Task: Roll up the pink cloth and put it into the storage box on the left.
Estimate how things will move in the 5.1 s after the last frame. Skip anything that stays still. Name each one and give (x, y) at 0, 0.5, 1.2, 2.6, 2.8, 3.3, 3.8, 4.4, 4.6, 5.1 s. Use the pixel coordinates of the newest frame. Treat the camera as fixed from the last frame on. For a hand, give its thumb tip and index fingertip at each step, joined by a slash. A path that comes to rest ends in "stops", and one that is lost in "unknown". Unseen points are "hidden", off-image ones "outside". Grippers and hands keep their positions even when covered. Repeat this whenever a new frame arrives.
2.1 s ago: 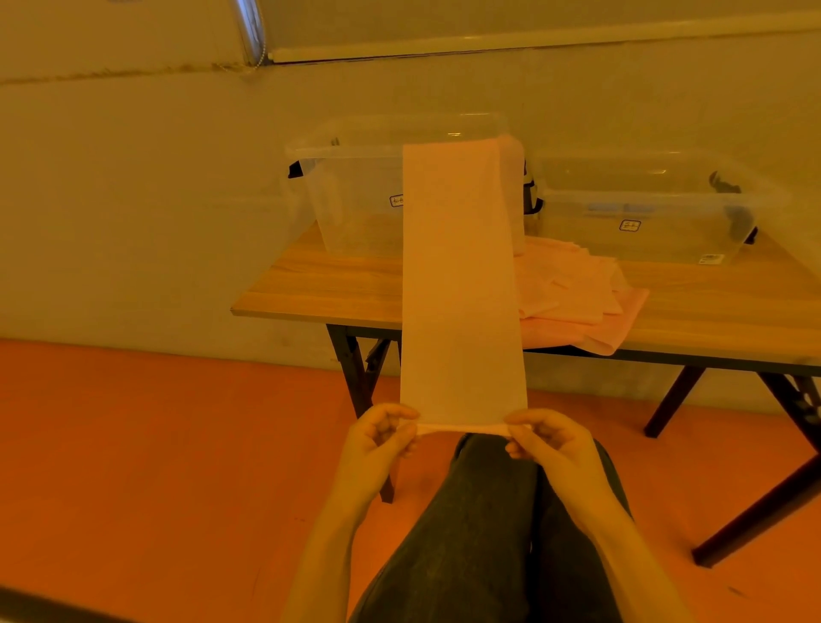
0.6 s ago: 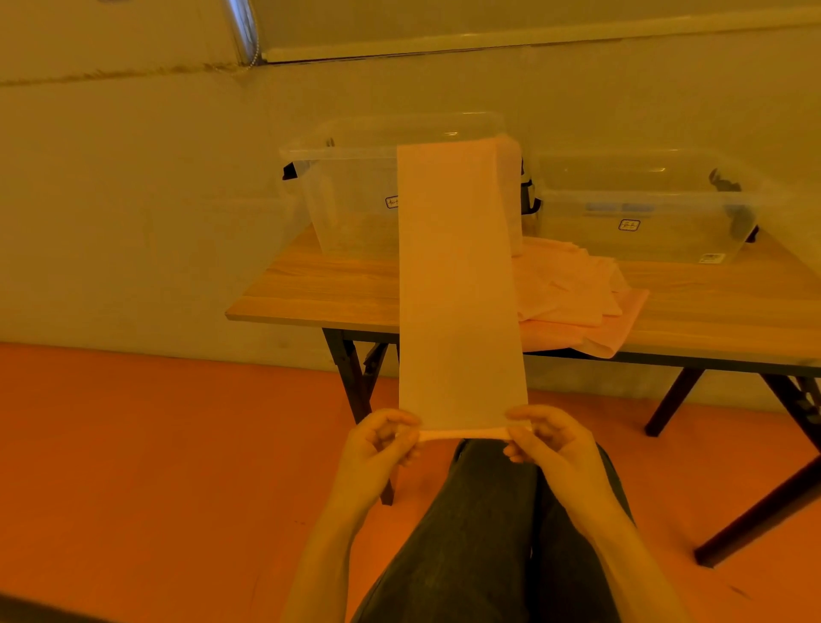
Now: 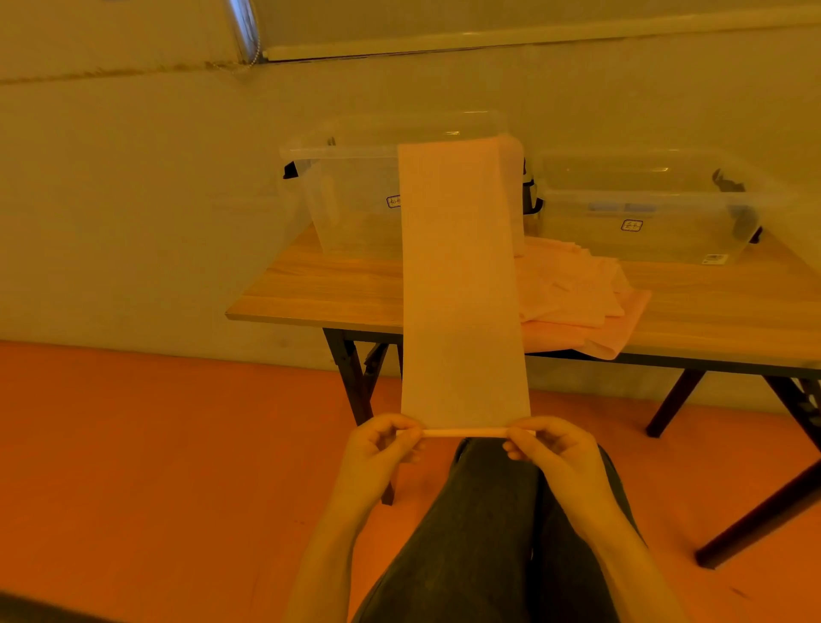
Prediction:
left hand: (417, 430)/(424, 428) (420, 433)/(422, 428) (420, 439)/(422, 428) (418, 428)/(426, 426) (418, 429)/(429, 432) (423, 430)/(430, 433) (424, 437)/(431, 434) (430, 442)/(438, 434) (427, 432)/(434, 439) (433, 440)/(438, 430)
right hand: (513, 433)/(506, 425) (517, 437)/(508, 426) (509, 440)/(505, 429) (509, 433)/(504, 428) (509, 439)/(504, 435) (509, 434)/(504, 425) (509, 437)/(504, 434) (512, 431)/(502, 440) (501, 450)/(500, 428) (510, 432)/(502, 435)

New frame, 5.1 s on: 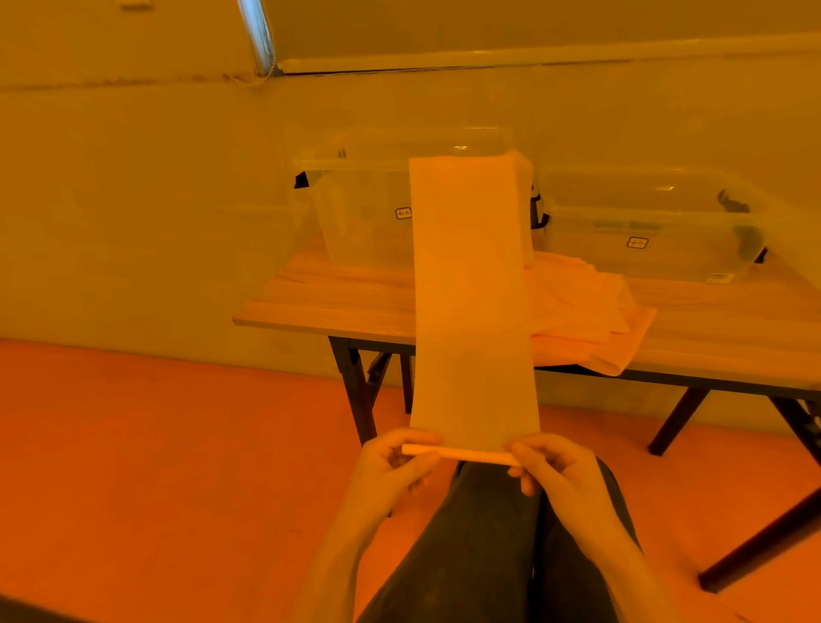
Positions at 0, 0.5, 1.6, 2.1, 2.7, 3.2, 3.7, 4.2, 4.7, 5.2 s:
long pink cloth strip: (473, 315) (470, 315) (471, 312) (481, 314) (485, 375) (488, 356) (512, 292) (531, 259) stops
left hand: (438, 452)/(442, 442) (433, 445)/(438, 438) (432, 429)/(443, 437) (443, 436)/(449, 437) (451, 436)/(462, 432) (461, 394)/(472, 396) (487, 260)/(491, 256) (495, 226)/(503, 208) (495, 222)/(501, 210) (493, 229)/(497, 211)
right hand: (515, 446)/(506, 449) (504, 461)/(501, 456) (504, 457)/(506, 438) (507, 457)/(507, 428) (513, 454)/(513, 436) (528, 408)/(534, 393) (551, 270)/(555, 257) (558, 236)/(560, 224) (562, 231)/(566, 223) (558, 240)/(565, 228)

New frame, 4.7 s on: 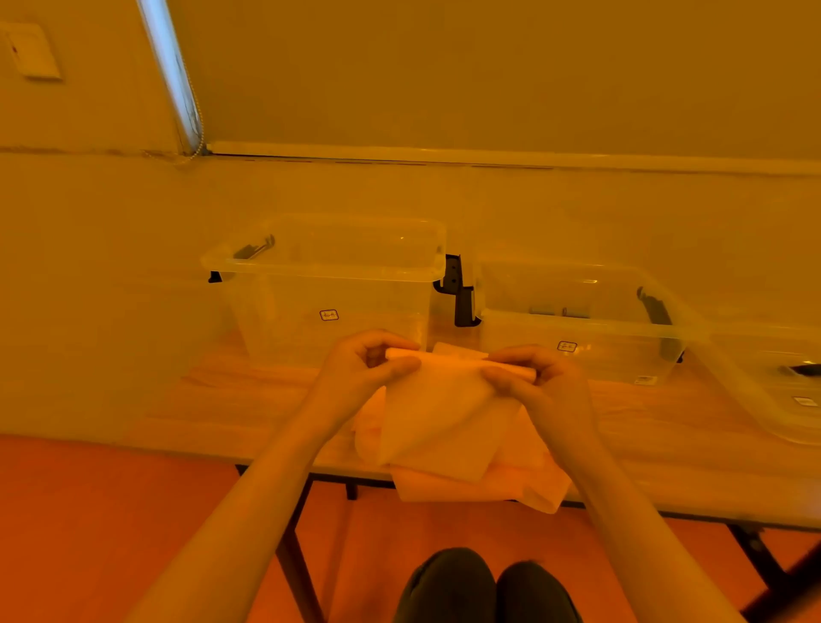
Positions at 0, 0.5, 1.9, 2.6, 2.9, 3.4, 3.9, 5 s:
long pink cloth strip: (453, 396) (450, 398) (446, 383) (441, 386) (437, 385) (440, 381) (438, 380) (433, 379)
left hand: (414, 356)/(418, 346) (412, 361)/(414, 345) (396, 343)/(409, 332) (398, 347)/(408, 336) (398, 343)/(406, 335) (406, 352)/(412, 335) (406, 353)/(410, 336) (405, 362)/(408, 343)

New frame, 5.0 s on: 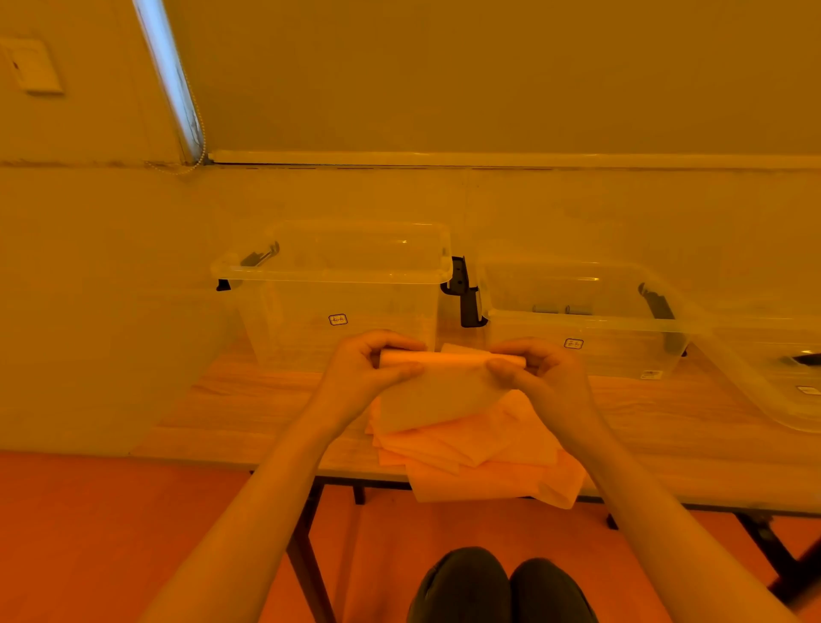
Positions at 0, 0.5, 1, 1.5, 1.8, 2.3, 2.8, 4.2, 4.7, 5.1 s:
long pink cloth strip: (448, 379) (447, 378) (441, 375) (441, 377) (439, 378) (439, 376) (438, 377) (431, 380) stops
right hand: (491, 359)/(491, 348) (491, 356)/(491, 359) (494, 354)/(486, 341) (490, 358)/(485, 350) (483, 374)/(481, 354) (481, 374)/(486, 346) (493, 358)/(483, 346) (477, 378)/(479, 354) (480, 365)/(480, 340) (482, 359)/(482, 343)

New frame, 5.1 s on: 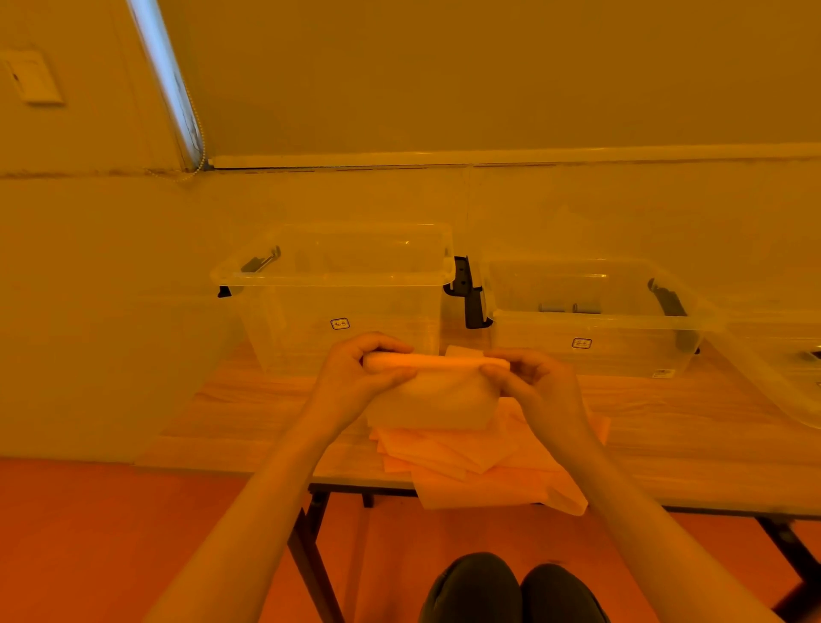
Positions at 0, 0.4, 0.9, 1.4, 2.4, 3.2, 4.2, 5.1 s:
long pink cloth strip: (435, 382) (433, 382) (435, 390) (435, 390) (439, 384) (440, 383) (439, 382) (453, 390)
right hand: (487, 363)/(487, 346) (486, 368)/(483, 354) (475, 377)/(479, 361) (473, 391)/(479, 366) (483, 375)/(483, 352) (481, 374)/(482, 360) (481, 382)/(485, 358) (494, 372)/(498, 353)

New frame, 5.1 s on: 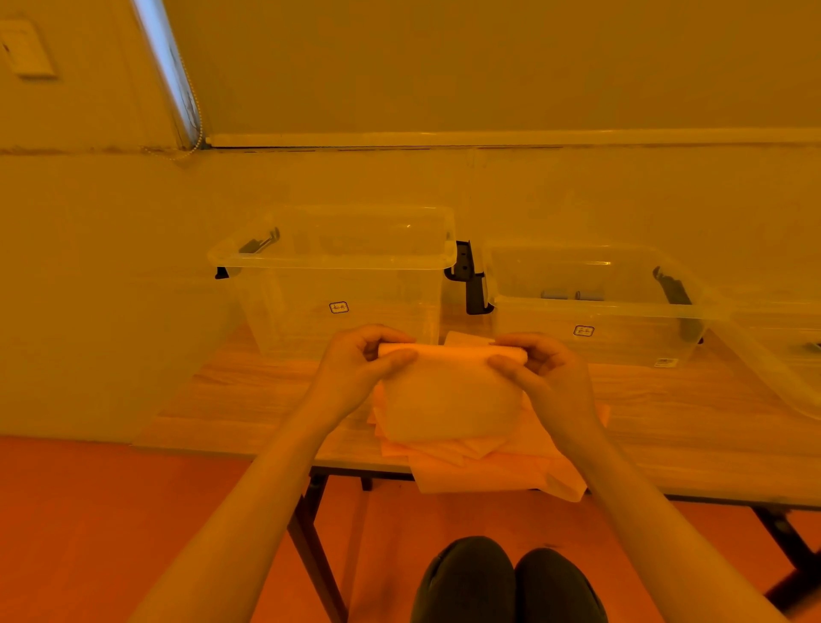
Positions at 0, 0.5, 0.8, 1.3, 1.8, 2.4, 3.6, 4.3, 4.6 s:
left hand: (412, 349)/(414, 338) (413, 349)/(418, 338) (420, 361)/(422, 337) (420, 358)/(424, 335) (422, 360)/(424, 338) (424, 361)/(426, 341) (422, 352)/(426, 336) (420, 353)/(419, 340) (421, 361)/(425, 342)

